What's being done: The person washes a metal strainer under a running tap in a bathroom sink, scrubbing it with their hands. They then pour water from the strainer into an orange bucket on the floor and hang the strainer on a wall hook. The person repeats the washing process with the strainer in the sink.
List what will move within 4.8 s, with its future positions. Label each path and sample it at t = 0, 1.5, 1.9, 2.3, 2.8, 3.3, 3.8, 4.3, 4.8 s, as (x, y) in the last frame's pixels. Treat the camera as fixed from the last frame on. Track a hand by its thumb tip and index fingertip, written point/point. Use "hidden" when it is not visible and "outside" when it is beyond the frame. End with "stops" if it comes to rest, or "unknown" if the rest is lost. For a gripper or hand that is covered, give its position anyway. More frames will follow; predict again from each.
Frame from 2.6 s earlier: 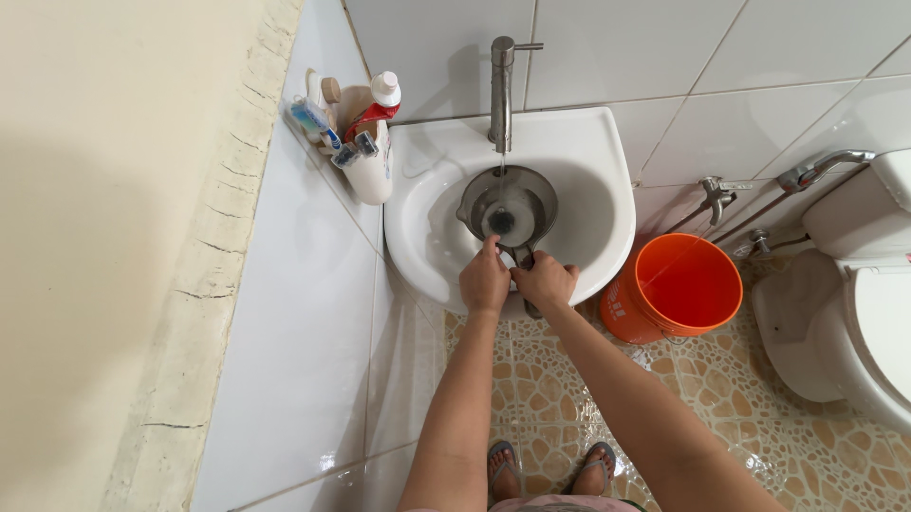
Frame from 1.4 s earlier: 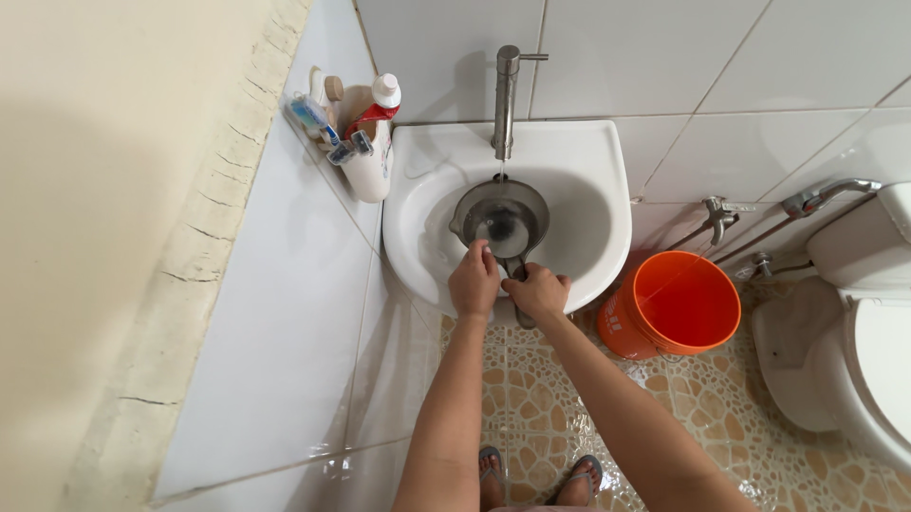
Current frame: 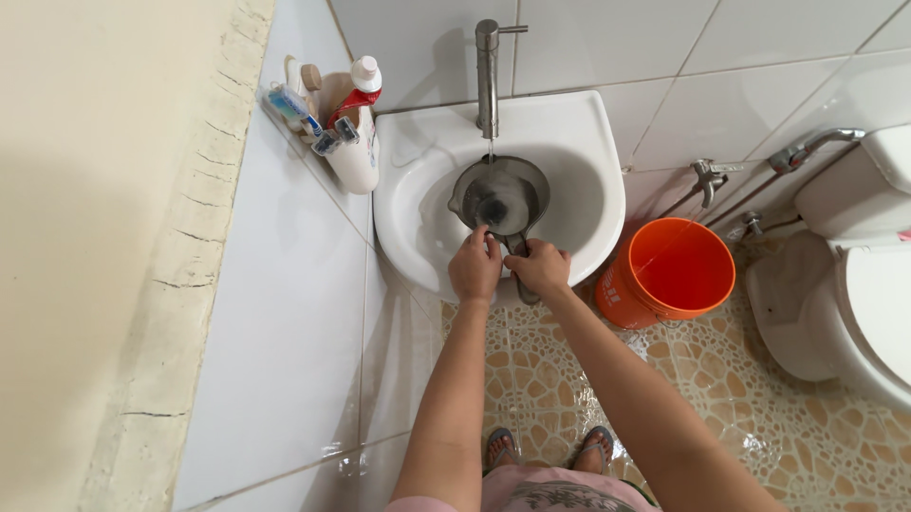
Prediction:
translucent gray water dipper: (500, 196) (521, 190) (513, 189) (509, 190) (519, 186) (713, 208) (678, 361) (531, 361) (558, 366)
left hand: (489, 236)/(486, 229) (535, 65)/(521, 29) (532, 49)/(526, 35) (503, 57)/(502, 59) (460, 110)/(456, 99) (587, 237)/(597, 252) (595, 348)/(605, 350) (429, 348)/(434, 349) (443, 381)/(448, 383)
right hand: (508, 260)/(517, 263) (515, 259)/(523, 260) (514, 257)/(522, 258) (517, 259)/(525, 259) (535, 256)/(535, 252) (715, 322)/(714, 302) (706, 459)/(712, 454) (584, 438)/(588, 439) (599, 437)/(606, 440)

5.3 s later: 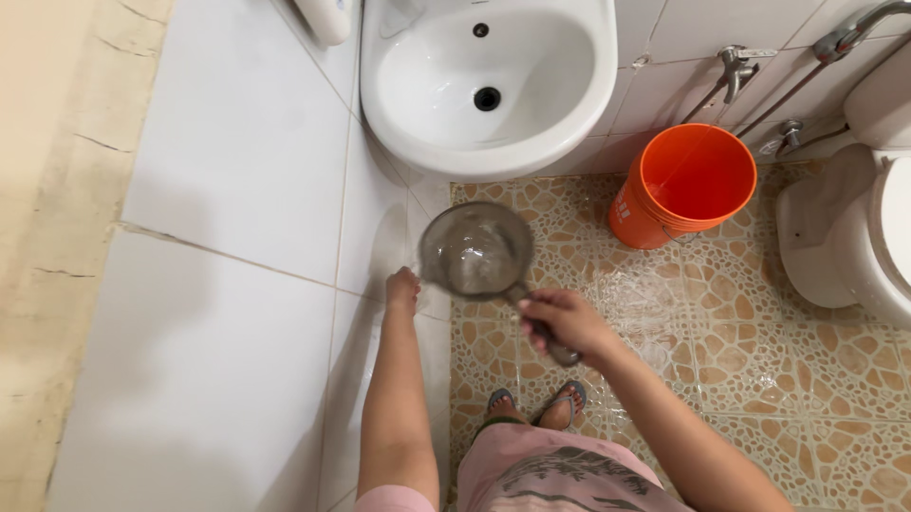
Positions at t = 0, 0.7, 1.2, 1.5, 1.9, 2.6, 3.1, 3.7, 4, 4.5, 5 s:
translucent gray water dipper: (477, 252) (623, 242) (563, 220) (687, 255) (546, 268) (615, 167) (549, 74) (496, 16) (490, 35) (480, 36) (493, 38)
left hand: (413, 262)/(417, 268) (486, 242)/(491, 241) (460, 241)/(466, 248) (479, 257)/(479, 263) (474, 263)/(475, 267) (459, 213)/(460, 211) (473, 80)/(476, 64) outside outside outside outside
right hand: (525, 304)/(524, 315) (607, 293)/(604, 294) (591, 277)/(585, 281) (680, 311)/(671, 316) (575, 360)/(575, 332) (631, 264)/(619, 264) (583, 162)/(568, 169) (509, 93)/(501, 99) (505, 99)/(497, 106) stops

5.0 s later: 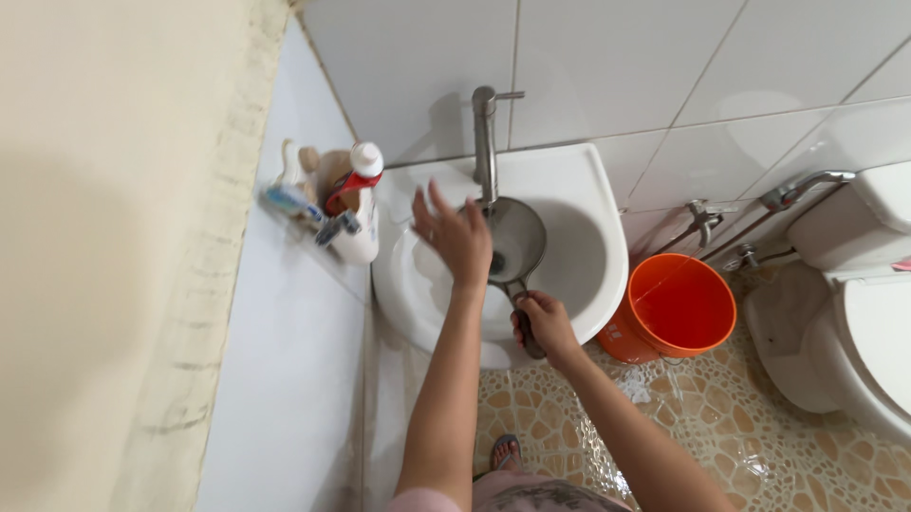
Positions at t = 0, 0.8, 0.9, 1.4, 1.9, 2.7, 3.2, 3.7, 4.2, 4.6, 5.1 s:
left hand: (472, 199)/(433, 182) (502, 282)/(457, 263) stops

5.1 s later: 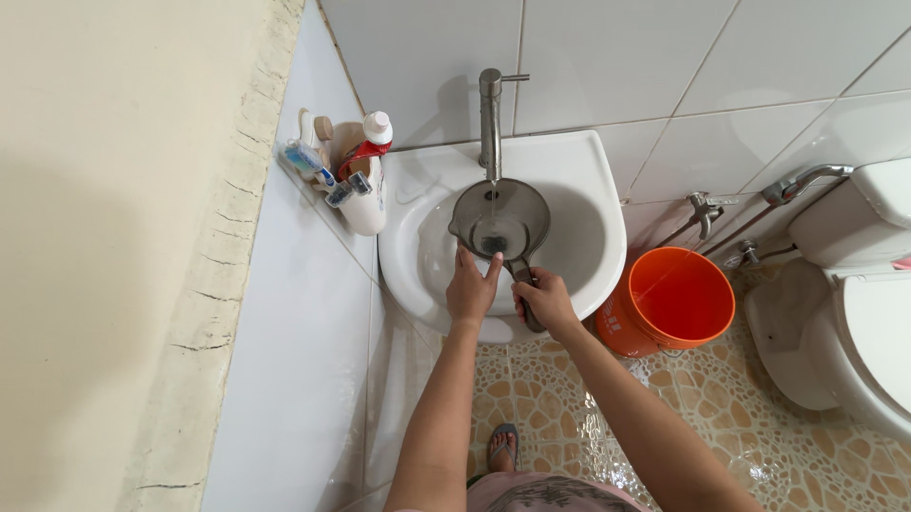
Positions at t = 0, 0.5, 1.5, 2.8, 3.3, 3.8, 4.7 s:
translucent gray water dipper: (500, 220) (500, 221) (508, 250) (318, 2) outside (419, 58) (518, 227)
red toothpaste tube with white cap: (369, 146) (369, 146) (369, 146) (369, 146) (369, 146) (369, 146) (445, 275)
left hand: (500, 256)/(460, 238) (501, 256)/(460, 240) (445, 244)/(437, 253) (374, 180)/(397, 182) (381, 172)/(401, 175) (421, 207)/(435, 214) (438, 256)/(419, 247)
right hand: (515, 285)/(516, 288) (515, 284)/(515, 287) (548, 301)/(539, 301) (414, 87)/(434, 84) (416, 106)/(432, 104) (483, 179)/(479, 188) (542, 284)/(532, 285)

